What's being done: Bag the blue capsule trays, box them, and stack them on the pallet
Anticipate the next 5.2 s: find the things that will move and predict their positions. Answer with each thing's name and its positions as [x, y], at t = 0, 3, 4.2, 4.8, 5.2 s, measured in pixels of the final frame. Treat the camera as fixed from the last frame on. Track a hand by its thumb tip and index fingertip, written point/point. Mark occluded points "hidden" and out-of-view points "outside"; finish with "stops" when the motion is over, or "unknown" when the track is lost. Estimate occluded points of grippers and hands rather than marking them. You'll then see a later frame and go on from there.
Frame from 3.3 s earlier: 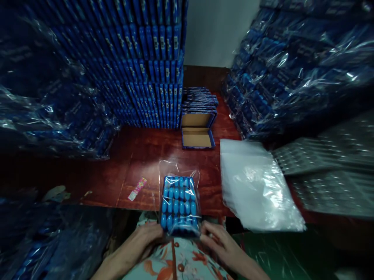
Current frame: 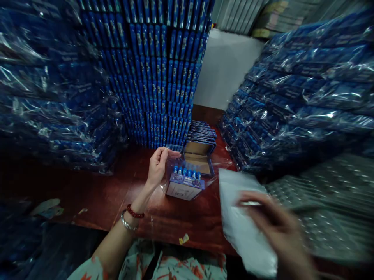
boxed tray of blue capsules: [185, 183] [158, 217] hidden outside hidden
clear plastic bag: [187, 177] [158, 221] hidden outside hidden
left hand: [169, 149]/[172, 153] [135, 202]/[146, 211] unknown
right hand: [241, 201]/[233, 186] [167, 204]/[163, 203] [139, 215]/[142, 201] [137, 222]/[137, 213] [138, 221]/[137, 217]

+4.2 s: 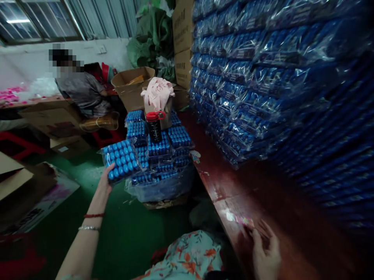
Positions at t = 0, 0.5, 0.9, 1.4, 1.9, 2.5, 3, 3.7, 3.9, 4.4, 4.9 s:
boxed tray of blue capsules: [122, 160] [138, 151] [137, 152] [136, 151] [136, 151] [136, 151] [135, 152] [136, 152] [134, 152] stops
clear plastic bag: [122, 161] [137, 152] [137, 154] [136, 152] [136, 152] [136, 152] [135, 153] [136, 153] [134, 153] stops
left hand: [117, 165]/[119, 162] [129, 149]/[136, 150] [128, 149]/[134, 150] [161, 163]/[162, 156] [122, 160]/[107, 156] [144, 168]/[117, 167] [139, 167]/[120, 159] [140, 169]/[135, 163] [138, 170]/[134, 165] [135, 170]/[132, 166] [133, 171]/[130, 167]
right hand: [253, 227]/[258, 219] [243, 227]/[242, 220] [243, 227]/[240, 222] [242, 228]/[238, 220] [233, 211]/[233, 202] [192, 138]/[198, 134] [184, 142]/[185, 139] unknown

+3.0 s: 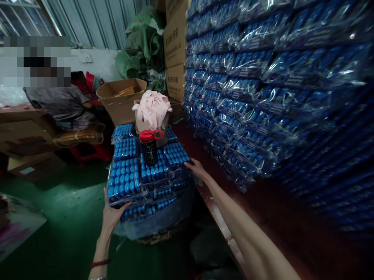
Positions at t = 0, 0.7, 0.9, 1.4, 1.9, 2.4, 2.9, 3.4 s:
left hand: [130, 199]/[103, 189] [131, 201]/[124, 192] [127, 203]/[122, 195] [124, 204]/[120, 196] [121, 204]/[117, 197] [124, 203]/[116, 193] [147, 216]/[132, 196] outside

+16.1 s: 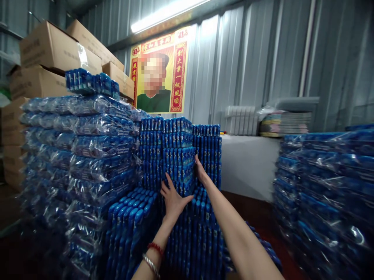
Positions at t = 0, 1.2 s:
right hand: [196, 154]/[186, 157] [200, 144]/[194, 146]

